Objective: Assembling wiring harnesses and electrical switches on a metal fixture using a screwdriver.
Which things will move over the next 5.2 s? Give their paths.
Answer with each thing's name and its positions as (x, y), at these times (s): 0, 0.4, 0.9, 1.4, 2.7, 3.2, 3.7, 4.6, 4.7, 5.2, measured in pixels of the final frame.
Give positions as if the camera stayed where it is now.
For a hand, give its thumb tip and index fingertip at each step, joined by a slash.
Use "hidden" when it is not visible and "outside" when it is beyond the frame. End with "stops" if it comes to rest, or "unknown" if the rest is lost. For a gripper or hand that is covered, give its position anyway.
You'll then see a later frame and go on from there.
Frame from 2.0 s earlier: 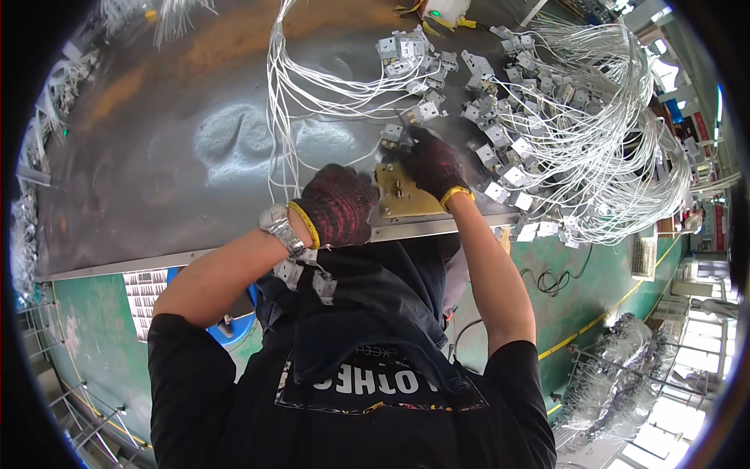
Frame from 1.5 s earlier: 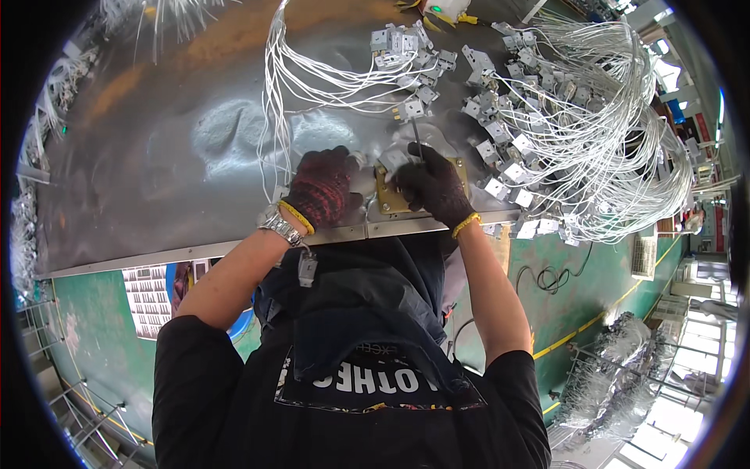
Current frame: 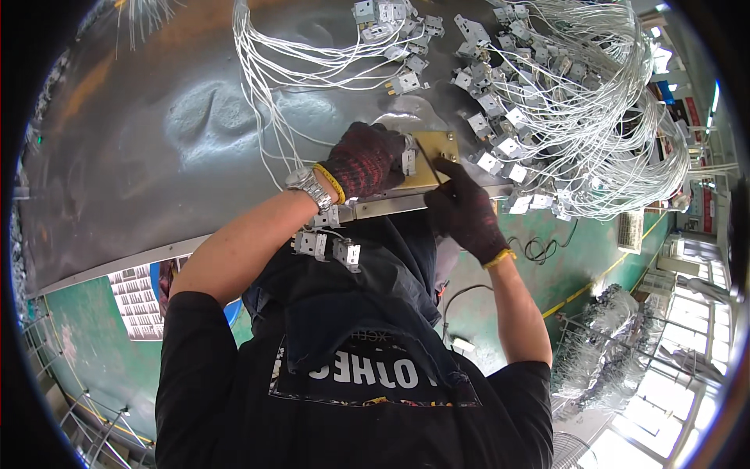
screwdriver: (429, 164) (424, 177) (427, 175) (429, 171) (419, 113) (424, 133) (398, 151) (404, 151) (406, 153) (407, 146)
metal switch with white wires: (404, 83) (404, 83) (404, 83) (404, 83) (398, 123) (391, 144) (392, 150) (404, 145) stops
left hand: (398, 177)/(393, 156) (398, 174)/(407, 150) (399, 172)/(409, 147) (399, 175)/(403, 146) (389, 177)/(375, 133) (389, 187)/(381, 157) (384, 169)/(374, 154) (397, 167)/(397, 146) (399, 168)/(399, 145) (399, 173)/(395, 150)
right hand: (432, 197)/(433, 168) (451, 210)/(444, 188) (448, 203)/(444, 184) (443, 202)/(442, 178) (399, 150)/(406, 144) (409, 169)/(414, 166) (398, 176)/(403, 172) stops

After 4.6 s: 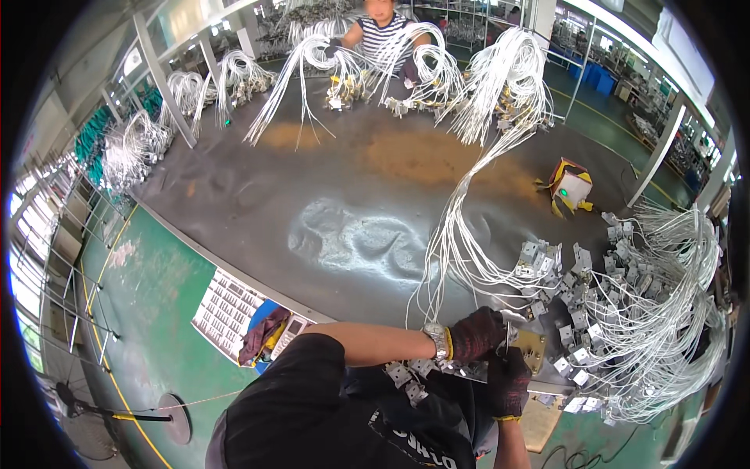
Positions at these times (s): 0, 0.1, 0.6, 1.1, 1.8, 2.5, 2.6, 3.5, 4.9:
screwdriver: (507, 339) (508, 340) (511, 336) (515, 336) (519, 339) (526, 343) (523, 349) (515, 359) (529, 348)
left hand: (497, 349)/(504, 334) (498, 350)/(505, 334) (496, 354)/(501, 336) (498, 350)/(501, 337) (499, 353)/(503, 337) (498, 349)/(502, 337) (500, 356)/(508, 336) (498, 357)/(509, 339) (497, 364)/(506, 341)
right hand: (494, 356)/(499, 356) (494, 357)/(500, 357) (497, 357)/(503, 357) (499, 358)/(505, 355) (506, 365)/(508, 354) (519, 375)/(527, 354) (522, 381)/(528, 361) (521, 386)/(523, 373) (518, 375)/(525, 361)

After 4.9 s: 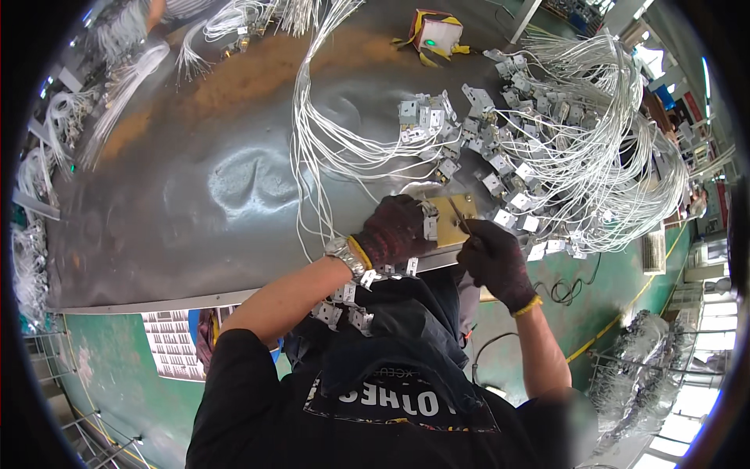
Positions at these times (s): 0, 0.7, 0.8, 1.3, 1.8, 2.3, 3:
screwdriver: (459, 216) (449, 152) (450, 155) (455, 184) (450, 202) (437, 201) (446, 229)
metal switch with white wires: (430, 223) (407, 218) (411, 207) hidden hidden hidden hidden
metal switch with white wires: (446, 170) (443, 172) (441, 175) (426, 206) (425, 218) (421, 216) (432, 217)
left hand: (433, 245)/(430, 216) (406, 251)/(398, 229) (413, 243)/(406, 213) (413, 232)/(397, 212) (411, 246)/(404, 218) (416, 246)/(411, 210) (424, 239)/(423, 209)
right hand: (462, 250)/(461, 232) (445, 182)/(451, 154) (446, 185)/(452, 158) (441, 215)/(438, 205) (436, 230)/(435, 218) (432, 233)/(432, 220) (462, 261)/(455, 230)

